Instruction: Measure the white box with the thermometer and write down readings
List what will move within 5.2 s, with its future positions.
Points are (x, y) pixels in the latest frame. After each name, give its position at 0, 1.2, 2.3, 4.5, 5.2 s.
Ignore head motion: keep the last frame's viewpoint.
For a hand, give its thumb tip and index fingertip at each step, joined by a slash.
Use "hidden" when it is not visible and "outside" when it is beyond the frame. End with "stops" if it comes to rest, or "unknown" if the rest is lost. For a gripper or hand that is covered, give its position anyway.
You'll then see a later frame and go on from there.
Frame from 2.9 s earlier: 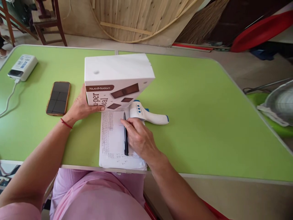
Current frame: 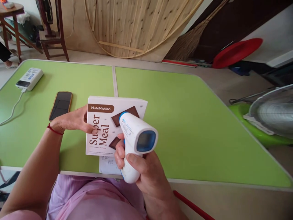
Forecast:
white NutriMotion Super Meal box: (114, 125) (114, 125) (114, 125) (115, 96) (118, 93)
white and blue infrared thermometer: (135, 142) (133, 143) (133, 143) (145, 126) (145, 126)
black pen: hidden hidden hidden (148, 142) (139, 148)
left hand: (101, 136)/(109, 119) (101, 137)/(111, 122) (102, 137)/(110, 122) (101, 122)/(99, 106) (102, 122)/(101, 106)
right hand: (125, 153)/(118, 144) (122, 153)/(120, 162) (123, 154)/(117, 153) (121, 136)/(120, 136) (117, 140)/(119, 146)

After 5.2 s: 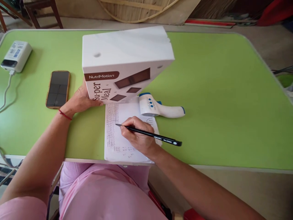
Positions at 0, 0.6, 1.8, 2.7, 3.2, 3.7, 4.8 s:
black pen: (149, 134) (149, 135) (151, 134) (155, 134) (154, 133) (155, 133) (153, 139)
right hand: (123, 126)/(125, 132) (122, 126)/(126, 132) (123, 126)/(127, 131) (126, 125)/(129, 131) (126, 125)/(129, 131) (126, 124)/(129, 131) (129, 122)/(127, 122)

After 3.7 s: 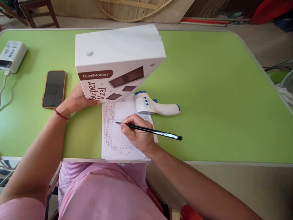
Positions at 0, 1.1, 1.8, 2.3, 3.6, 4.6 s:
white NutriMotion Super Meal box: (117, 65) (116, 66) (114, 69) (116, 79) (112, 101) (113, 99)
white and blue infrared thermometer: (154, 106) (154, 106) (154, 106) (154, 106) (213, 115) (135, 123)
black pen: (149, 131) (148, 137) (128, 130) (132, 142) stops
left hand: (100, 106)/(99, 90) (104, 104)/(100, 86) (104, 98)/(94, 77) (104, 100)/(95, 76) (98, 109)/(104, 87) (100, 113)/(106, 90)
right hand: (122, 123)/(125, 129) (125, 120)/(122, 121) (125, 122)/(120, 118) (126, 122)/(126, 128) (171, 127)/(160, 107) (114, 136)/(113, 131)

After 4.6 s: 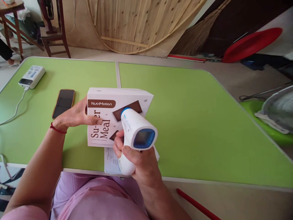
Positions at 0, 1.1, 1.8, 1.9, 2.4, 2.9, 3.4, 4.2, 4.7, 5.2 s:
white NutriMotion Super Meal box: (117, 116) (115, 117) (116, 117) (116, 117) (109, 92) (118, 96) (120, 92) stops
white and blue infrared thermometer: (134, 136) (141, 138) (148, 127) (148, 127) (152, 126) stops
black pen: (132, 153) (132, 153) (132, 153) (132, 153) (132, 144) (158, 153) (147, 142) (142, 143) stops
left hand: (106, 126)/(111, 108) (104, 131)/(113, 114) (104, 130)/(115, 110) (104, 130)/(114, 110) (101, 114)/(100, 94) (104, 116)/(103, 93) (104, 120)/(107, 106) stops
right hand: (117, 146)/(116, 142) (127, 150)/(123, 138) (151, 132)/(141, 120) (154, 131)/(145, 119) (130, 138)/(124, 134) (140, 141)/(129, 138) (124, 137)/(125, 139) (121, 138)/(124, 144) stops

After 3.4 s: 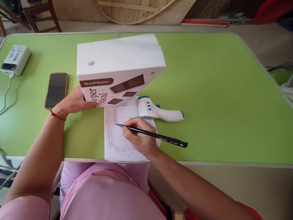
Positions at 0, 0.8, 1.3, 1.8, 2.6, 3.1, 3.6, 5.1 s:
black pen: (152, 134) (147, 137) (150, 136) (149, 136) (150, 136) (154, 135) (152, 136) (143, 142)

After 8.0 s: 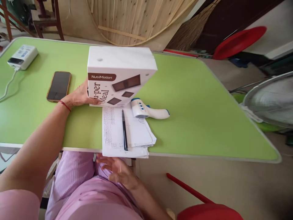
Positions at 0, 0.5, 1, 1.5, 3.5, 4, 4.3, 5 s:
white and blue infrared thermometer: (148, 111) (148, 111) (148, 111) (148, 111) (173, 99) (128, 107) stops
right hand: (107, 179)/(101, 158) (113, 163)/(111, 153) (112, 164)/(110, 155) (112, 165)/(106, 154) (147, 107)/(144, 101) (118, 112)/(118, 109) (115, 112)/(115, 109) (113, 112)/(116, 113)

